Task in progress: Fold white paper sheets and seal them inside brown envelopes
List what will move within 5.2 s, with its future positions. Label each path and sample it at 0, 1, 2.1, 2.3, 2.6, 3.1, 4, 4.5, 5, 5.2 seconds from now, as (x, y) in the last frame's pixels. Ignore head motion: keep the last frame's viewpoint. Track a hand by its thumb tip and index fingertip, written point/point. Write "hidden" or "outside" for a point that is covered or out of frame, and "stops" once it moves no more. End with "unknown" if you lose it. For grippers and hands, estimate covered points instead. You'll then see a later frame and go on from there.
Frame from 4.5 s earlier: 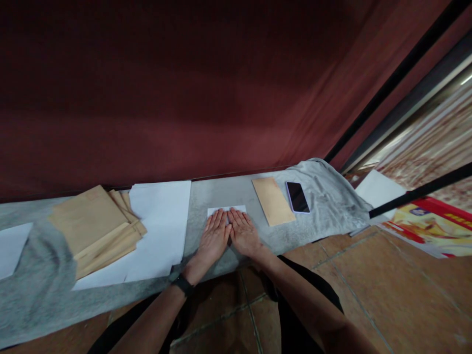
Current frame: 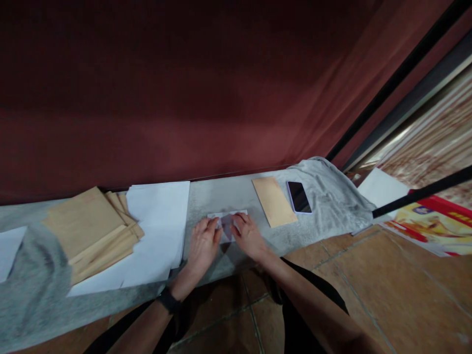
left hand: (218, 231)/(218, 220) (230, 239)/(230, 221) (228, 243)/(227, 226) (227, 242)/(226, 227) (226, 241)/(224, 227) (224, 240)/(222, 225) (231, 238)/(226, 224) (226, 233)/(219, 219) (224, 234)/(220, 217) (224, 231)/(216, 216)
right hand: (233, 226)/(230, 218) (235, 231)/(237, 215) (233, 234)/(235, 218) (234, 234)/(235, 218) (233, 233)/(235, 218) (232, 233)/(234, 218) (234, 240)/(230, 227) (242, 240)/(240, 225) (231, 231)/(229, 219) (239, 230)/(240, 214)

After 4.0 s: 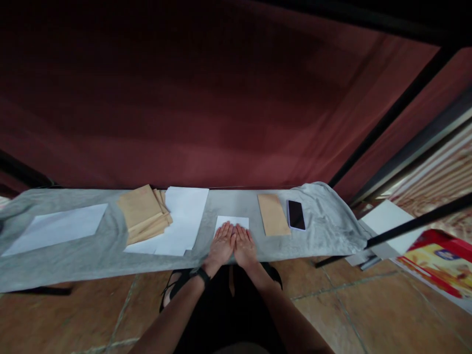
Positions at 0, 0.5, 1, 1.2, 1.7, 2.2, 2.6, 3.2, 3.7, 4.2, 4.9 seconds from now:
left hand: (233, 236)/(232, 225) (230, 232)/(226, 221) (229, 233)/(228, 219) (229, 230)/(224, 218) (229, 245)/(232, 233) (235, 255)/(234, 242) (233, 255)/(234, 240) (247, 229)/(251, 221) (239, 240)/(238, 226) (220, 235)/(217, 224) (224, 218)/(229, 217)
right hand: (235, 239)/(234, 228) (241, 239)/(242, 228) (234, 231)/(235, 222) (240, 231)/(244, 220) (244, 232)/(247, 221) (221, 231)/(219, 224) (230, 233)/(234, 222) (240, 247)/(243, 236) (240, 249)/(243, 235) (241, 249)/(245, 233) (243, 230)/(240, 220)

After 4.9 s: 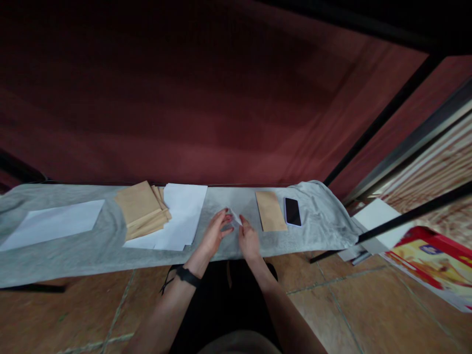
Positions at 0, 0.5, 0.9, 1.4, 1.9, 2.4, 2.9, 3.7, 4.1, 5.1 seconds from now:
folded white paper: (235, 217) (233, 227) stops
brown envelope: (137, 203) (137, 203) (137, 203) (137, 203) (137, 203) (137, 203) (137, 203) (137, 203) (138, 202) (193, 233)
left hand: (223, 215)/(227, 213) (220, 230)/(221, 212) (223, 229)/(226, 219) (236, 238)/(236, 225) (232, 238)/(234, 225) (226, 227)/(222, 216) (221, 230)/(216, 218) (190, 227)/(186, 216) (143, 221)/(146, 221) (218, 251)/(221, 245)
right hand: (241, 227)/(239, 217) (250, 233)/(252, 223) (238, 238)/(238, 227) (242, 235)/(241, 226) (234, 230)/(234, 221) (240, 232)/(243, 220) (245, 232)/(246, 220) (236, 239)/(240, 225) (235, 239)/(239, 225) (216, 236)/(210, 238)

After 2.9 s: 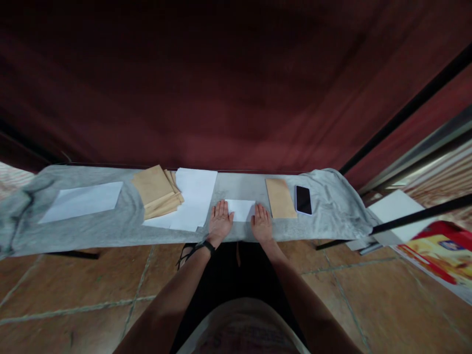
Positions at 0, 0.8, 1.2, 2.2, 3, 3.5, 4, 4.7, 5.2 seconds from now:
brown envelope: (153, 185) (153, 185) (150, 184) (203, 216) (227, 232) (230, 245) (233, 252) (241, 261) (243, 272)
left hand: (230, 214)/(225, 203) (200, 210)/(197, 199) (157, 203)/(160, 202) (228, 233)/(230, 228) (231, 250)/(239, 219) (235, 256)/(244, 231) (240, 269)/(252, 243) (232, 273)/(246, 247) (234, 288)/(249, 257)
right hand: (253, 217)/(254, 206) (245, 223)/(249, 211) (244, 224)/(248, 211) (225, 219)/(220, 221) (253, 238)/(245, 234) (263, 240)/(262, 236) (252, 249)/(246, 250) unknown

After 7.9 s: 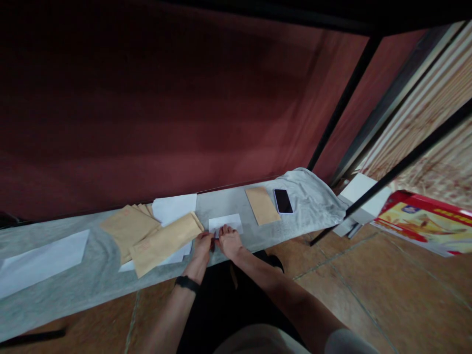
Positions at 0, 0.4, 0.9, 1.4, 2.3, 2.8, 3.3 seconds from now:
right hand: (216, 241)/(220, 232) (218, 240)/(220, 231) (234, 219)/(231, 220) (239, 231)/(237, 221) (238, 225)/(240, 215) (233, 235)/(235, 223) (218, 228)/(214, 220)

